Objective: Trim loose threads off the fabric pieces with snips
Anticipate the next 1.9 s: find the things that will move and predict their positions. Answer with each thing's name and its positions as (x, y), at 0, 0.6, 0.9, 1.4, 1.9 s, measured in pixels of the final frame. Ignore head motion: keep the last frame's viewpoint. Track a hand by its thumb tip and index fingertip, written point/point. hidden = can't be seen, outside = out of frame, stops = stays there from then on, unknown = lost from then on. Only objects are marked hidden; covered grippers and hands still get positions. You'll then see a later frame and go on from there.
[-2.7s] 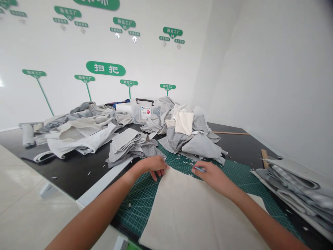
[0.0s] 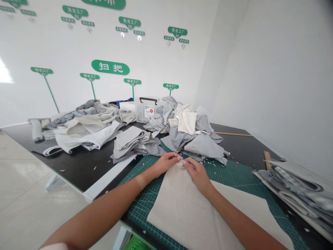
right hand: (185, 161)/(183, 165) (184, 163)/(184, 168) (184, 164)/(184, 169) (186, 162)/(185, 170) (187, 153)/(187, 164)

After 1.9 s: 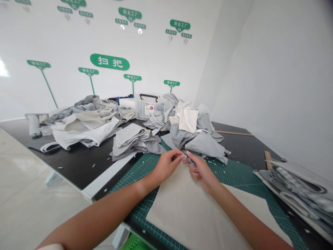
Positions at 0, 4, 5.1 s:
blue-handled thread snips: (190, 160) hidden (264, 153)
cream fabric piece: (206, 210) (259, 166) (227, 195)
left hand: (184, 156)/(186, 157) (174, 107)/(176, 116) unknown

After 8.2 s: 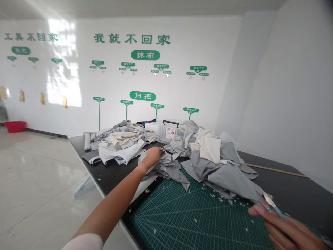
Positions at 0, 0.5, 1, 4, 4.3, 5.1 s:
blue-handled thread snips: hidden hidden (262, 235) (305, 200) (285, 224) (287, 232)
grey fabric piece: (156, 156) (171, 136) (238, 219) outside outside outside
left hand: (161, 151)/(160, 152) (164, 124)/(167, 126) (231, 192)/(234, 194) (209, 173)/(212, 166) (261, 220)/(263, 215) (254, 222)/(256, 226)

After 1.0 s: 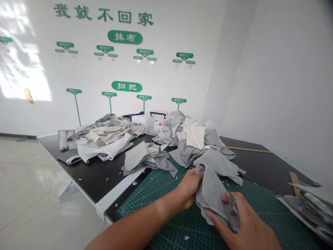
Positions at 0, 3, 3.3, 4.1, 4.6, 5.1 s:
blue-handled thread snips: (234, 205) (268, 172) (252, 193) (254, 199) (235, 196) (234, 198)
grey fabric piece: (214, 196) (211, 231) (206, 249) outside outside outside
left hand: (210, 173)/(213, 175) (192, 158)/(195, 152) (234, 193)/(236, 189) (229, 195)/(231, 198) stops
right hand: (213, 213)/(225, 203) (249, 175)/(265, 183) (239, 196)/(253, 204) (243, 197)/(250, 209) (239, 199)/(243, 212) (237, 200)/(242, 213)

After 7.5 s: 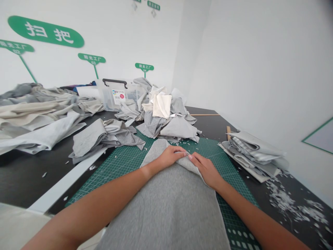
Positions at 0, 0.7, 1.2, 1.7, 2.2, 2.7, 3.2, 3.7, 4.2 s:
blue-handled thread snips: (190, 156) (190, 155) (190, 156) (189, 156) (189, 156) (189, 156) (193, 155) (217, 143) hidden
grey fabric piece: (171, 203) (171, 204) (171, 203) (171, 202) (171, 202) (171, 203) (170, 200) (174, 187) (174, 181)
left hand: (187, 154)/(188, 155) (186, 153)/(189, 155) (186, 154)/(188, 157) (185, 154)/(187, 157) (185, 155)/(187, 157) (186, 154)/(187, 158) (186, 152)/(189, 154) (170, 148)/(171, 143) (164, 139)/(164, 142)
right hand: (192, 156)/(195, 165) (192, 156)/(196, 164) (190, 157)/(195, 165) (190, 158)/(194, 165) (190, 158)/(194, 166) (190, 158)/(193, 165) (190, 154)/(191, 158) (209, 143)/(209, 146) unknown

